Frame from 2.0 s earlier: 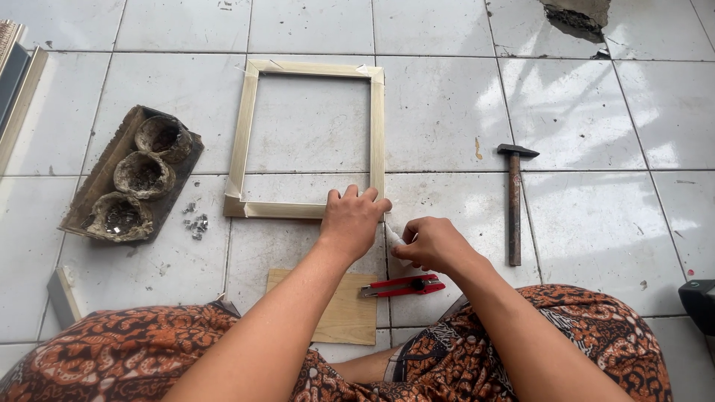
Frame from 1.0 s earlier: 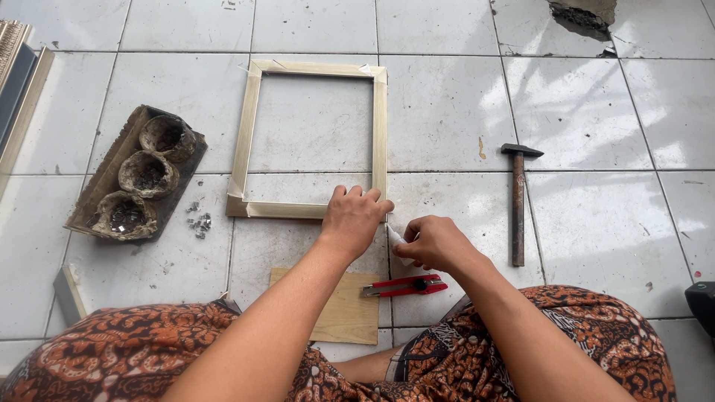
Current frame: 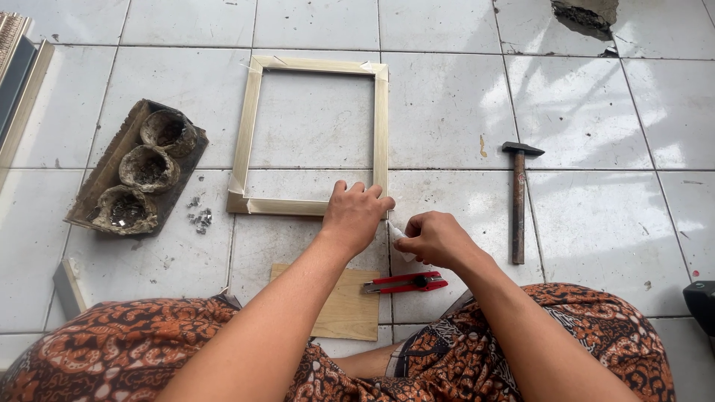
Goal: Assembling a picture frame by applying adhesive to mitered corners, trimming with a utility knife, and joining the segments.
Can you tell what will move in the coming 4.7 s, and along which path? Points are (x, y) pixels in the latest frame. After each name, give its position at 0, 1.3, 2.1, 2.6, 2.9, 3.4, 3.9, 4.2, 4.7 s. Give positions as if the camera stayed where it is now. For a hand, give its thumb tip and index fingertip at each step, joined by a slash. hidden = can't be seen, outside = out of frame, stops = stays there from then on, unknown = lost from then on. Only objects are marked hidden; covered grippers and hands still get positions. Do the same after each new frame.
rectangular picture frame: (313, 136) (312, 136) (312, 136) (314, 136) (313, 137) (314, 140) (293, 155) stops
small white glue bottle: (401, 240) (401, 238) (448, 188) stops
red utility knife: (406, 283) (406, 283) (406, 283) (406, 283) (406, 283) (406, 283) (407, 262) (412, 239) (396, 236)
left hand: (369, 209)/(381, 209) (369, 209)/(381, 208) (371, 212)/(383, 206) (372, 216)/(383, 205) (372, 213)/(383, 205) (370, 211)/(385, 205) (375, 210)/(384, 198) stops
right hand: (399, 246)/(409, 250) (402, 247)/(412, 248) (464, 196)/(477, 176) (407, 238)/(410, 202) (400, 239)/(404, 218) (403, 219)/(404, 215) (425, 283)/(427, 265) (396, 252)/(403, 248) (381, 237)/(388, 254)

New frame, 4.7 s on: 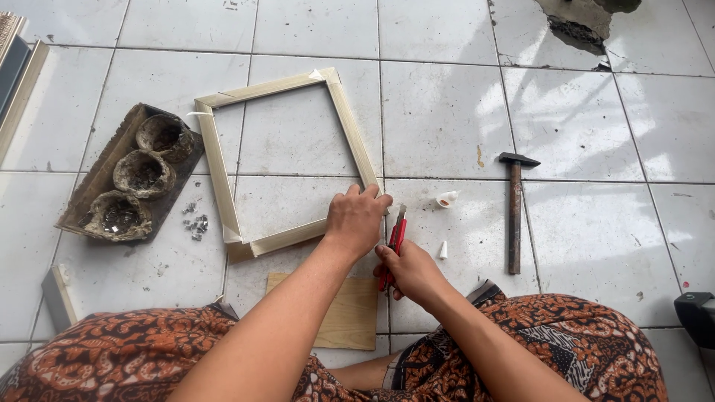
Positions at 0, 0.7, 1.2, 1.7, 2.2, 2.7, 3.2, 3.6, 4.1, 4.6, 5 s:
rectangular picture frame: (288, 161) (288, 161) (288, 161) (289, 161) (288, 162) (287, 160) (289, 158) (299, 140) (297, 139) (302, 141) (305, 143)
red utility knife: (393, 247) (383, 255) (383, 255) (385, 255) (384, 254) (377, 252) (413, 252) (410, 241) (400, 270) (376, 272) (373, 279)
right hand: (379, 247)/(385, 265) (369, 261)/(379, 273) (369, 263)/(378, 274) (370, 262)/(378, 274) (370, 262)/(377, 274) (366, 261)/(369, 278) (407, 246)/(414, 250) (409, 239)/(403, 260) (399, 270)/(404, 293) (412, 277)/(397, 265) (406, 283)/(393, 271)

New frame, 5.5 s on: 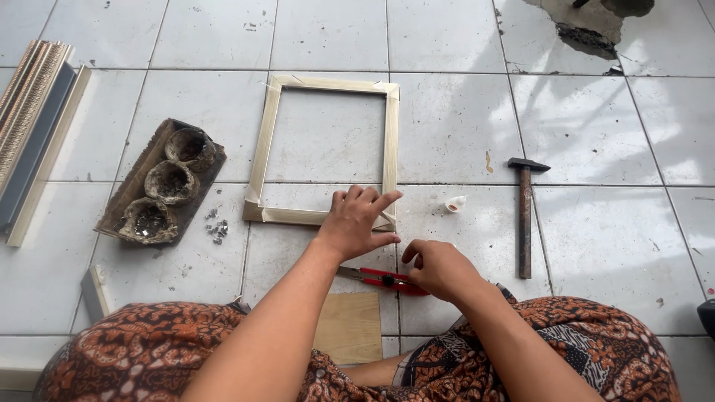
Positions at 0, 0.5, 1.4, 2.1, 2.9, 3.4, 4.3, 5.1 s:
rectangular picture frame: (326, 151) (332, 160) (332, 160) (332, 160) (349, 153) (370, 151) (364, 154) (441, 82)
left hand: (396, 238)/(400, 193) (331, 289)/(320, 287) (343, 323)/(353, 291) (347, 250)/(349, 216) (348, 234)/(354, 219) (406, 246)/(388, 232) (361, 220)/(338, 217) (356, 206)/(336, 178)
right hand: (417, 276)/(410, 262) (492, 267)/(489, 273) (455, 281)/(459, 288) (415, 252)/(423, 274) (396, 232)/(402, 238) (412, 217)/(408, 246) (411, 212)/(400, 238) (397, 229)/(407, 220)

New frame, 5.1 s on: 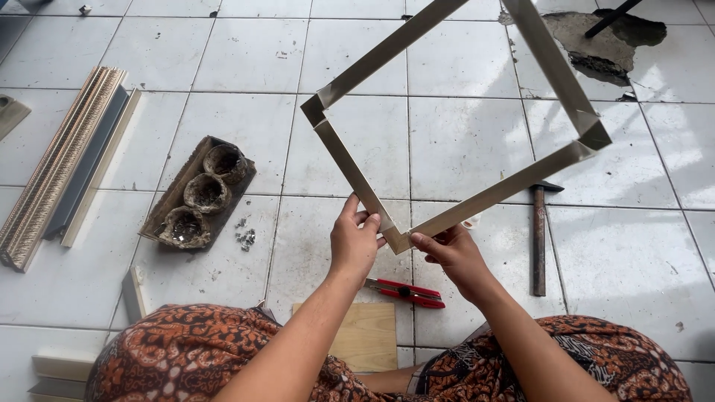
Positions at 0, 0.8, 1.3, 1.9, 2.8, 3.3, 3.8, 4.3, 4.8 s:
rectangular picture frame: (452, 103) (520, 187) (535, 207) (534, 216) (525, 241) (525, 240) (526, 241) (527, 241) (526, 230)
small white glue bottle: (468, 223) (468, 223) (468, 223) (474, 220) (435, 241) (436, 238) (436, 240) (435, 240) (446, 230)
left hand: (374, 215)/(356, 190) (401, 241)/(399, 214) (390, 241)/(397, 215) (391, 240)/(400, 216) (395, 240)/(410, 223) stops
right hand: (413, 238)/(422, 231) (404, 254)/(410, 249) (492, 219)/(492, 204) (471, 217)/(471, 215) (428, 255)/(428, 247) (425, 250)/(429, 248) (423, 248)/(428, 257) (423, 248)/(428, 257) (436, 236)/(438, 237)

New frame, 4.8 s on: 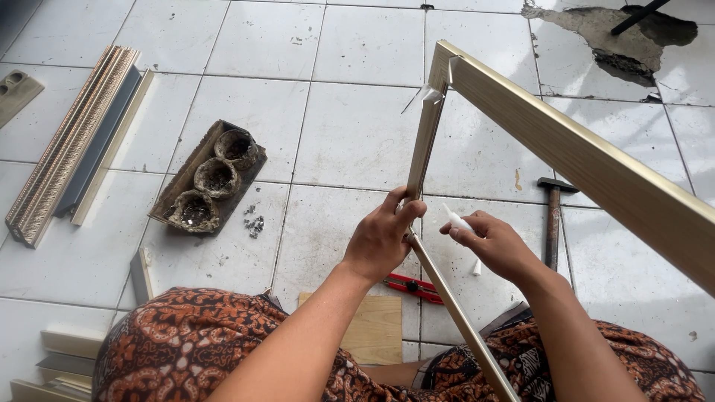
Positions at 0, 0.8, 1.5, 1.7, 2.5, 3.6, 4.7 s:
rectangular picture frame: (541, 229) (515, 163) (481, 96) (468, 119) (528, 103) (365, 108) (377, 138)
small white glue bottle: (459, 224) (461, 236) (461, 236) (461, 236) (461, 236) (467, 240) (429, 241)
left hand: (405, 233)/(420, 215) (398, 232)/(398, 201) (384, 176)/(375, 175) (387, 182)/(389, 191) (404, 203)/(384, 171) (382, 188)/(371, 165) (378, 200)/(362, 184)
right hand: (449, 231)/(449, 232) (490, 233)/(488, 195) (480, 196)/(464, 206) (481, 197)/(472, 217) (484, 192)/(473, 201) (462, 245)/(463, 229) (421, 251)/(423, 243)

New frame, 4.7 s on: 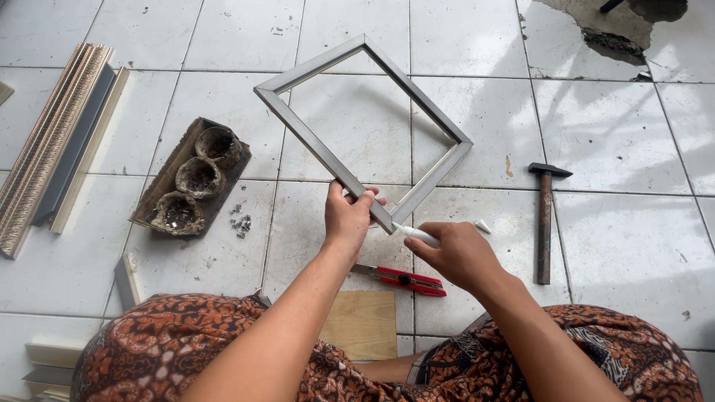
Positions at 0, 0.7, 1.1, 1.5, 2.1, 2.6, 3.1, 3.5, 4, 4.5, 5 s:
rectangular picture frame: (364, 130) (365, 133) (365, 135) (366, 134) (367, 138) (366, 133) (368, 118) (457, 83) (542, 119) (458, 124) (468, 122)
small white glue bottle: (420, 236) (422, 234) (422, 236) (421, 239) (442, 226) (466, 237) stops
left hand: (368, 194)/(351, 178) (368, 194)/(350, 179) (368, 195)/(351, 180) (368, 195)/(350, 180) (368, 195)/(351, 180) (371, 194)/(352, 179) (373, 192)/(358, 171) (421, 211)/(434, 180) (386, 177)/(390, 180) (368, 170)/(366, 156) (441, 214)/(434, 189)
right hand: (413, 246)/(415, 236) (411, 242)/(413, 234) (411, 243)/(414, 235) (410, 246)/(416, 241) (438, 235)/(442, 231) (469, 246)/(461, 233) (504, 236)/(491, 212) (415, 208)/(432, 195) (481, 201)/(466, 181) (509, 187)/(488, 175) (502, 186)/(496, 201)

